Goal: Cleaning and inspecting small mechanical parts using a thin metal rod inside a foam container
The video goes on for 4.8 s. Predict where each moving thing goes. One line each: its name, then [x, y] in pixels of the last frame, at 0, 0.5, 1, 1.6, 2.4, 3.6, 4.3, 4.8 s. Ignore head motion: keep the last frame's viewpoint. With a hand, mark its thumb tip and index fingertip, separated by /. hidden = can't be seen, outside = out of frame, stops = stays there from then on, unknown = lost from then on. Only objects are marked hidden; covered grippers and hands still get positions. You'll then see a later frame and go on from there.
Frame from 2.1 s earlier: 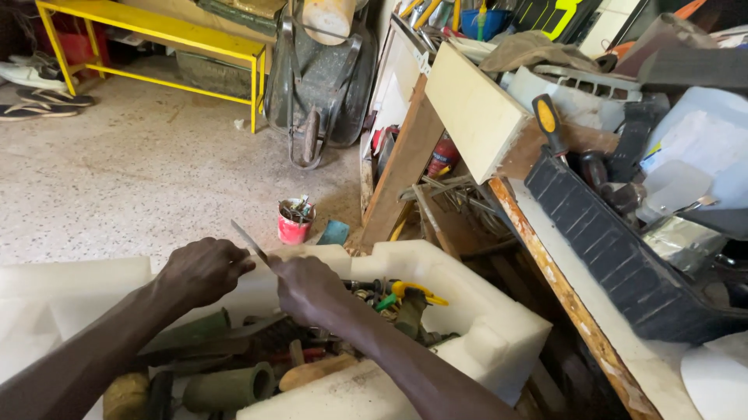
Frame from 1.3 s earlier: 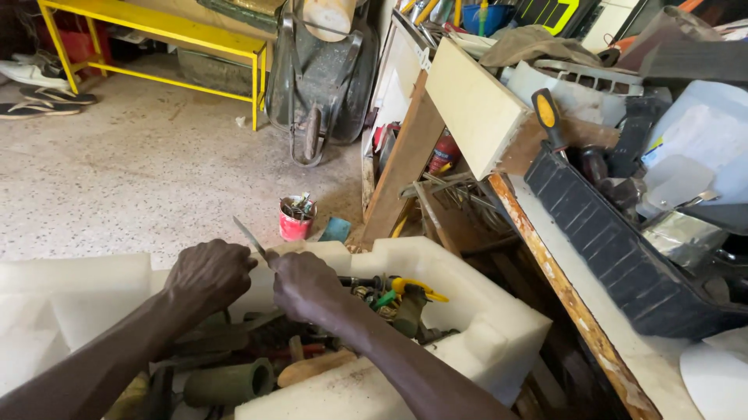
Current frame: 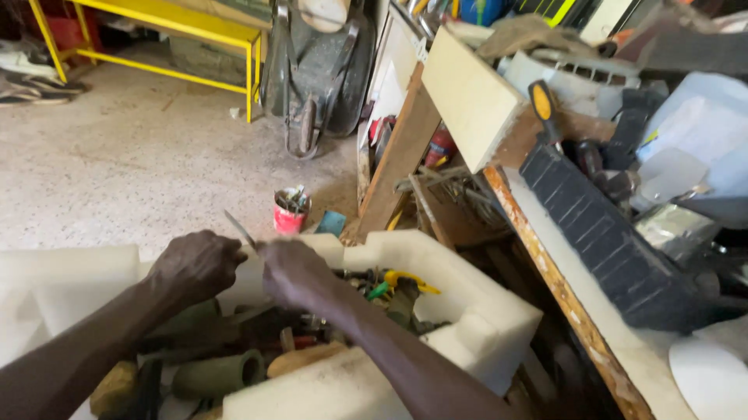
thin metal hacksaw blade: [244, 233] [239, 228] [244, 237] [242, 234] [253, 247] [248, 232] [245, 239] [258, 247]
right hand: [266, 276]/[262, 270] [263, 270]/[268, 270] [280, 281]/[278, 266] [252, 268]/[260, 267] [286, 297]/[280, 279] [267, 277]/[265, 267] [274, 287]/[269, 274] [285, 287]/[277, 270]

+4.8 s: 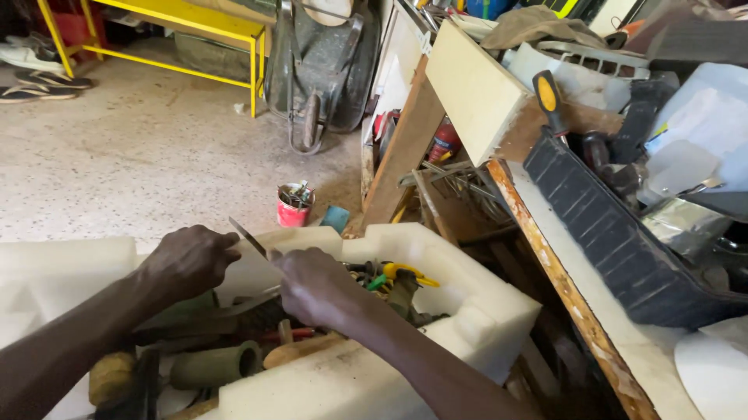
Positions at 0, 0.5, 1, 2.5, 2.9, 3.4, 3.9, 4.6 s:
thin metal hacksaw blade: [252, 240] [251, 236] [265, 238] [300, 304] [300, 304] [300, 304] [300, 304] [286, 302]
translucent plastic tube: [248, 243] [251, 244] [271, 261] [261, 210] [264, 219] [265, 226] [261, 220] [246, 224]
left hand: [231, 252]/[232, 249] [235, 254]/[240, 251] [257, 275]/[264, 269] [250, 220]/[256, 205] [248, 227]/[254, 213] [243, 235]/[256, 221] [253, 224]/[236, 231] [235, 234]/[232, 225]
right hand: [280, 281]/[272, 264] [282, 277]/[270, 260] [284, 285]/[286, 270] [280, 223]/[282, 189] [273, 234]/[276, 215] [276, 236]/[287, 224] [269, 231]/[288, 236] [290, 295]/[308, 298]

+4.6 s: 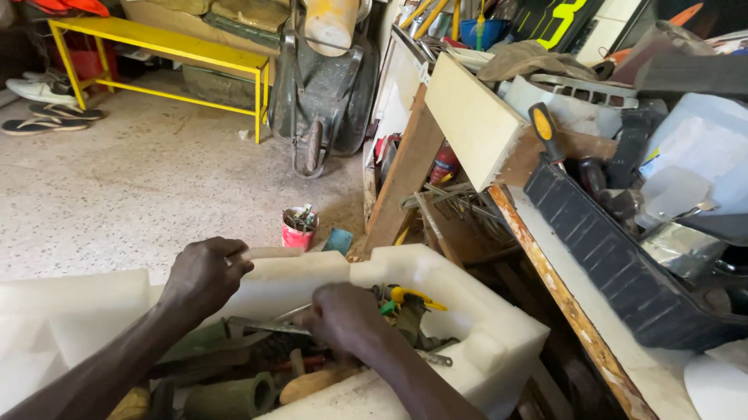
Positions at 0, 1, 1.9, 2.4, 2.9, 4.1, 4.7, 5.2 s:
thin metal hacksaw blade: [302, 330] [334, 283] [256, 246] [255, 258] [268, 271] [261, 261] [275, 260] [309, 284]
translucent plastic tube: [259, 253] [257, 261] [252, 262] [252, 264] [255, 265] [257, 266] [288, 268] [286, 242]
left hand: [250, 263]/[246, 254] [244, 274]/[243, 260] [239, 274]/[240, 260] [246, 275]/[244, 265] [249, 268]/[243, 277] [254, 274]/[253, 280] [274, 300]/[278, 295] [257, 245]/[257, 250]
right hand: [304, 322]/[321, 324] [367, 318]/[367, 316] [277, 279]/[269, 279] [276, 297]/[269, 295] [315, 310]/[304, 283] [322, 303]/[288, 280] [289, 303]/[289, 301] [340, 319]/[321, 287]

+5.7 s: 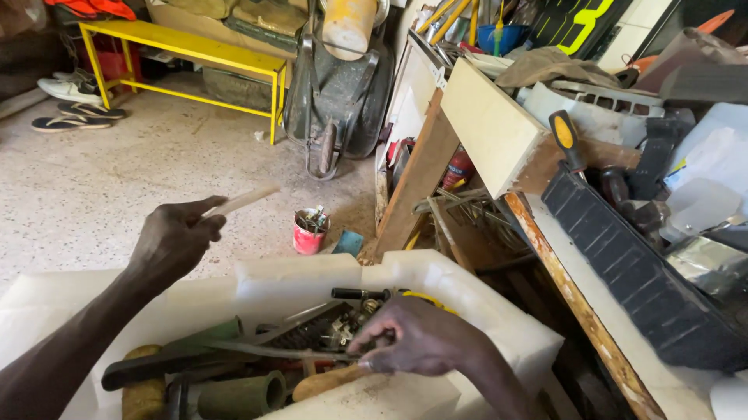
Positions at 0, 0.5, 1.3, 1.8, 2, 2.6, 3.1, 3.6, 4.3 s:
thin metal hacksaw blade: [306, 355] [278, 350] [278, 350] [278, 356] [281, 340] [297, 241] [265, 255] [270, 261] [265, 250]
translucent plastic tube: [237, 203] [289, 241] [273, 233] [271, 270] [270, 272] [281, 272] [272, 272] [283, 269] [275, 272]
left hand: [219, 223]/[224, 205] [269, 253]/[276, 232] [267, 235]/[265, 229] [252, 268]/[247, 270] [239, 273]/[228, 291] [262, 284]/[255, 275] [269, 283]/[266, 272] [268, 281]/[266, 281] [275, 282]/[270, 272]
right hand: [361, 366]/[350, 354] [311, 251]/[317, 237] [274, 240]/[285, 255] [320, 371]/[326, 362] [329, 339]/[329, 342] [323, 277]/[309, 261] [288, 289]/[280, 287] [286, 315]/[288, 317] [284, 286]/[274, 283]

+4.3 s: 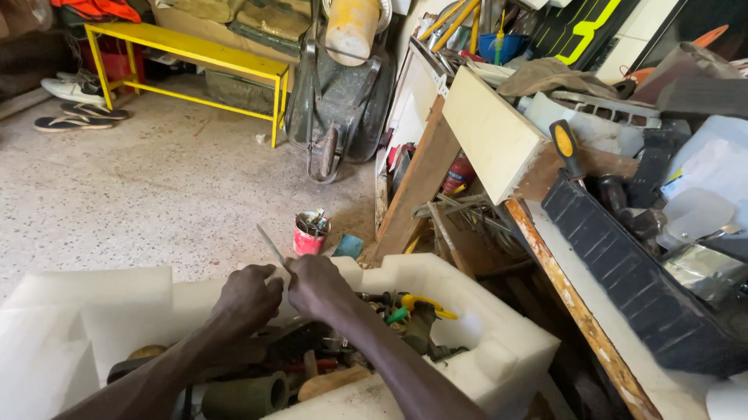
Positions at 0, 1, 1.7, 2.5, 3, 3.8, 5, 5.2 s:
thin metal hacksaw blade: [276, 250] [289, 277] [298, 243] [309, 203] [315, 236] [322, 230] [273, 245] [283, 237]
translucent plastic tube: [283, 272] [295, 270] [278, 244] [295, 274] [290, 254] [297, 254] [272, 299] [279, 290]
left hand: [283, 282]/[277, 271] [277, 279]/[275, 275] [270, 258]/[274, 243] [280, 273]/[288, 271] [285, 252]/[287, 254] [292, 254]/[296, 265] [264, 302]/[240, 321] [272, 292]/[236, 315]
right hand: [291, 285]/[282, 282] [322, 319]/[303, 309] [304, 233]/[307, 238] [305, 227]/[314, 247] [309, 247]/[287, 269] [315, 244]/[302, 271] [273, 266]/[283, 295] [280, 259]/[285, 285]

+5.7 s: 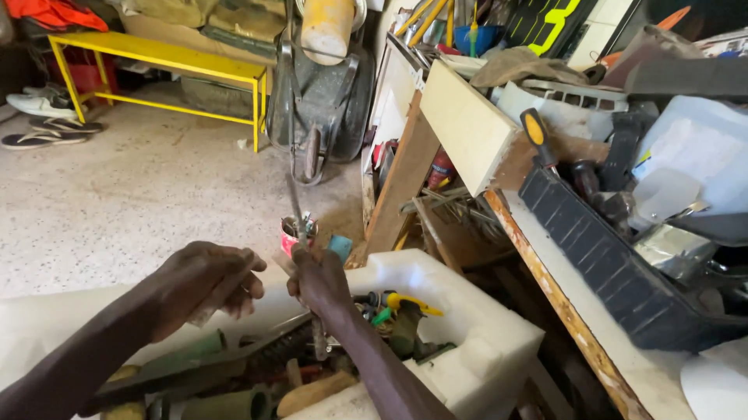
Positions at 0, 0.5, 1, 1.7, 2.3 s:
thin metal hacksaw blade: [302, 231] [295, 239] [281, 239] [281, 240] [373, 241]
translucent plastic tube: [214, 301] [235, 297] [235, 296] [224, 327] hidden
short translucent tube piece: [285, 265] [280, 282] [309, 350] stops
left hand: [257, 253]/[265, 279] [244, 252]/[247, 270] [239, 251]/[240, 265] [264, 289]/[245, 277] [260, 315]/[249, 288]
right hand: [295, 249]/[291, 266] [291, 257]/[283, 269] [284, 261]/[277, 274] [287, 264]/[283, 277] [379, 241]/[374, 259]

